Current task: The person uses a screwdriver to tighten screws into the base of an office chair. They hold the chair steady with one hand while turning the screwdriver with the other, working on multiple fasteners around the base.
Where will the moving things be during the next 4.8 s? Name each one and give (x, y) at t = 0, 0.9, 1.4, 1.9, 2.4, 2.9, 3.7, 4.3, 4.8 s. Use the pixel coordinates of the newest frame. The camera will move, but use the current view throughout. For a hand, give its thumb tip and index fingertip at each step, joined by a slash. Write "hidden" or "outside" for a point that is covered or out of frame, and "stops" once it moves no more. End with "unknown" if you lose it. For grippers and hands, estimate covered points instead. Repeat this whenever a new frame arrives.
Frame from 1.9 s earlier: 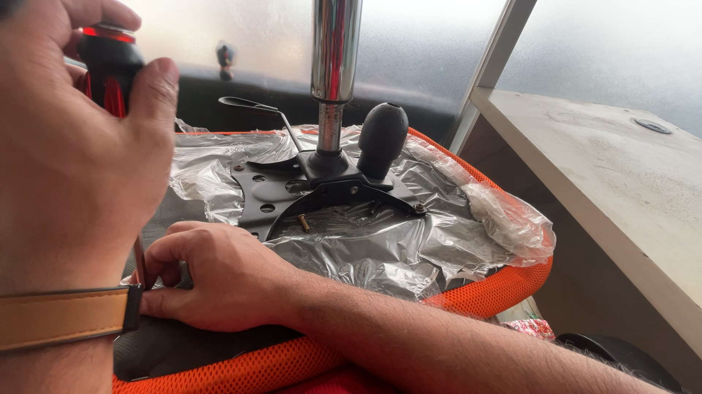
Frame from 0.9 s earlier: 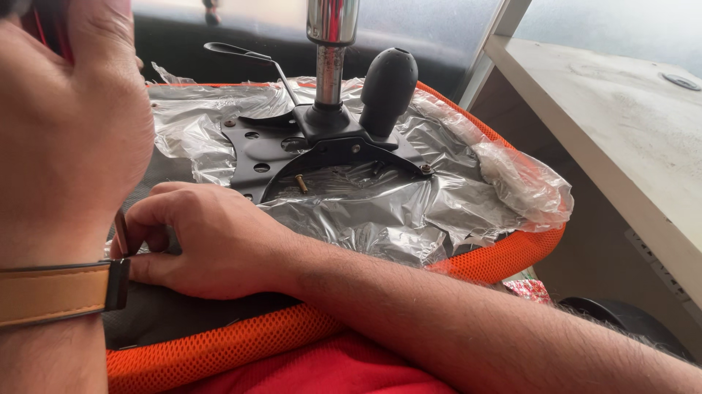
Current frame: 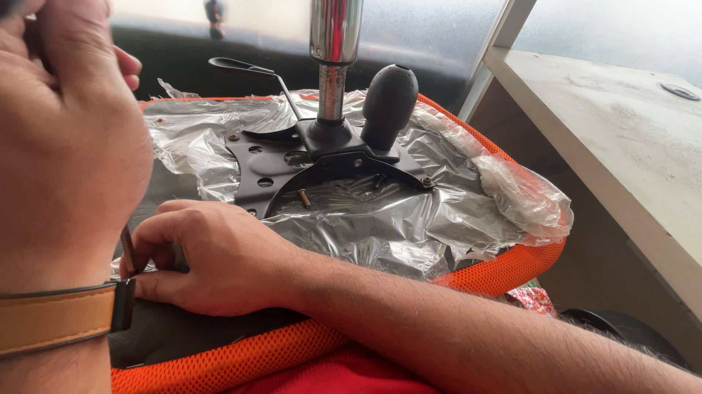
red and black screwdriver: (35, 44) (87, 59) (86, 57) (62, 44) (56, 44) (72, 59) (75, 59) (88, 61) (91, 62)
left hand: (74, 29)/(109, 57) (128, 58)/(104, 74) (127, 57)/(101, 78) (87, 23)/(125, 73) (98, 24)/(120, 78) (120, 47)/(105, 76) (122, 58)/(112, 74) (131, 46)/(123, 84) (139, 65)/(109, 98)
right hand: (136, 294)/(134, 275) (148, 291)/(135, 276) (135, 287)/(132, 268) (134, 288)/(145, 270) (139, 292)/(132, 271) (139, 285)/(136, 267) (139, 290)/(138, 269) (142, 281)/(139, 269) (136, 280)/(146, 261)

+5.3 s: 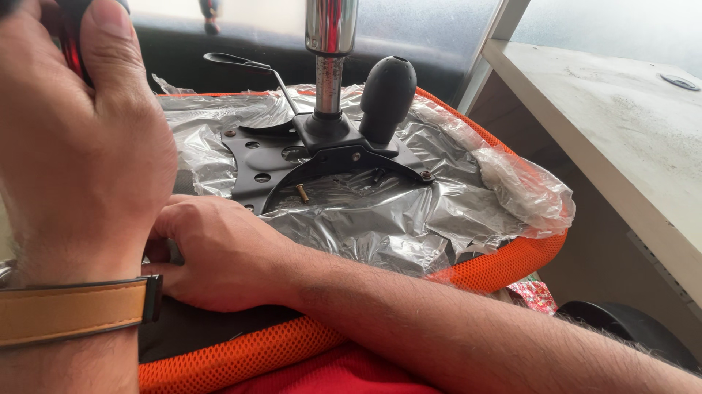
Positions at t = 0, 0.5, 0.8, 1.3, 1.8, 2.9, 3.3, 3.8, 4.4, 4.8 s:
red and black screwdriver: (72, 44) (96, 48) (105, 53) (109, 44) (135, 55) (111, 11) (178, 25) (138, 49) (141, 54) (66, 43)
left hand: (102, 45)/(106, 58) (128, 59)/(123, 62) (140, 46)/(140, 84) (142, 42)/(127, 34) (180, 54)/(145, 10) outside/(155, 9) (199, 39)/(202, 31) (206, 35)/(151, 34) (211, 33)/(181, 49) (112, 47)/(58, 31)
right hand: (141, 283)/(147, 259) (143, 271)/(134, 244) (144, 272)/(143, 246) (146, 279)/(148, 259) (139, 282)/(139, 263) (136, 278)/(138, 260) (129, 282)/(133, 263) (152, 277)/(135, 253) (125, 280)/(135, 266) (130, 283)/(135, 261)

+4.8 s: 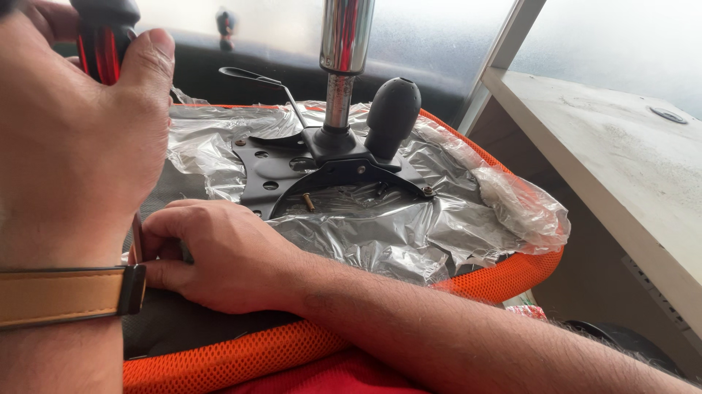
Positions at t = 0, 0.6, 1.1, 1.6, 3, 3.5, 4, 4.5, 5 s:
red and black screwdriver: (105, 53) (107, 27) (193, 74) (118, 63) (89, 55) (115, 52) (158, 64) (184, 116) (161, 68)
left hand: (146, 58)/(99, 41) outside/(154, 56) (258, 72)/(232, 87) (182, 49)/(165, 60) (153, 36)/(154, 76) (171, 35)/(151, 39) (204, 61)/(163, 36) (185, 43)/(192, 53) (214, 51)/(164, 27)
right hand: (142, 280)/(148, 259) (138, 276)/(139, 260) (140, 273)/(148, 253) (134, 279)/(155, 260) (136, 277)/(133, 259) (141, 281)/(143, 267) (147, 279)/(148, 265) (143, 280)/(153, 269) (147, 280)/(147, 267)

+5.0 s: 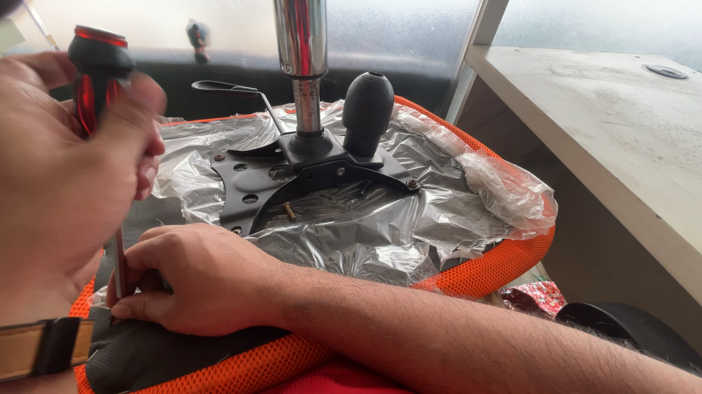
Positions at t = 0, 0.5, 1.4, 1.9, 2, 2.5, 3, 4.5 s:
red and black screwdriver: (97, 104) (127, 111) (160, 140) (155, 104) (124, 110) (80, 143) (102, 150) (145, 146)
left hand: (148, 79)/(96, 62) (177, 101)/(127, 81) (149, 73)/(195, 111) (185, 112)/(152, 108) (167, 111)/(108, 90) (38, 66)/(90, 86) (64, 67)/(112, 85) (108, 55)/(181, 108)
right hand: (119, 317)/(122, 303) (109, 315)/(129, 300) (115, 315)/(128, 297) (113, 317)/(134, 293) (117, 318)/(134, 302) (108, 329)/(133, 303) (115, 319)/(136, 300) (121, 317)/(138, 294)

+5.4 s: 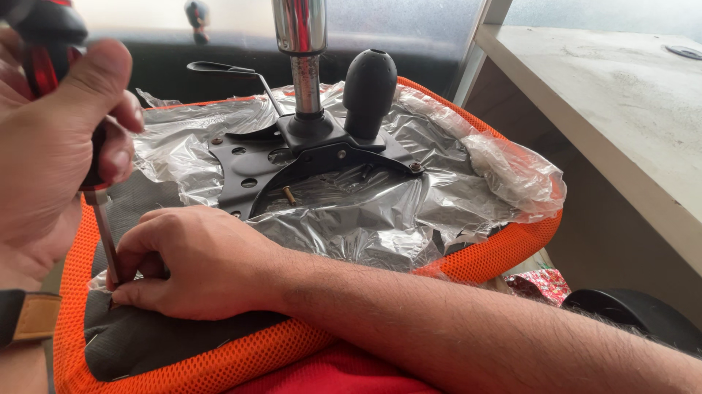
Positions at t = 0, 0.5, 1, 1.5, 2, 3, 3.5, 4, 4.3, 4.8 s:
red and black screwdriver: (57, 68) (118, 88) (77, 75) (77, 73) (97, 151) (64, 132) (87, 134) (90, 160) (56, 159) (77, 167)
left hand: (117, 44)/(113, 82) (152, 86)/(115, 68) (126, 70)/(112, 58) (106, 74)/(120, 81) (69, 62)/(110, 78) outside/(71, 40) (47, 35)/(84, 37) (116, 72)/(104, 45) (52, 50)/(72, 59) (99, 86)/(109, 110)
right hand: (120, 303)/(125, 284) (111, 306)/(119, 287) (114, 302)/(120, 288) (105, 305)/(125, 288) (106, 308)/(125, 286) (113, 316)/(128, 290) (117, 315)/(127, 290) (106, 317)/(127, 293) (113, 316)/(127, 291) (104, 314)/(134, 286)

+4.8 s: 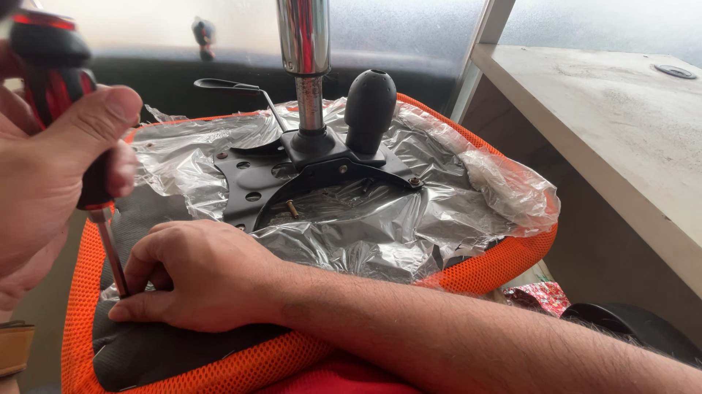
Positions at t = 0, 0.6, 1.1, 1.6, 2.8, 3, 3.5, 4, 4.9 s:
red and black screwdriver: (92, 181) (82, 174) (68, 171) (77, 160) (96, 158) (82, 160) (85, 160) (107, 165) (72, 105)
left hand: (118, 106)/(124, 127) (96, 81)/(115, 132) (62, 69)/(96, 132) (42, 64)/(106, 113) (60, 80)/(123, 117) (48, 70)/(117, 124) (39, 88)/(109, 119) (74, 61)/(122, 80) (101, 80)/(104, 112)
right hand: (113, 323)/(140, 296) (104, 323)/(148, 300) (103, 334)/(132, 302) (117, 320)/(119, 300) (113, 325)/(135, 295) (118, 319)/(120, 297) (120, 319)/(115, 301) (111, 327)/(133, 304) (114, 325)/(111, 308)

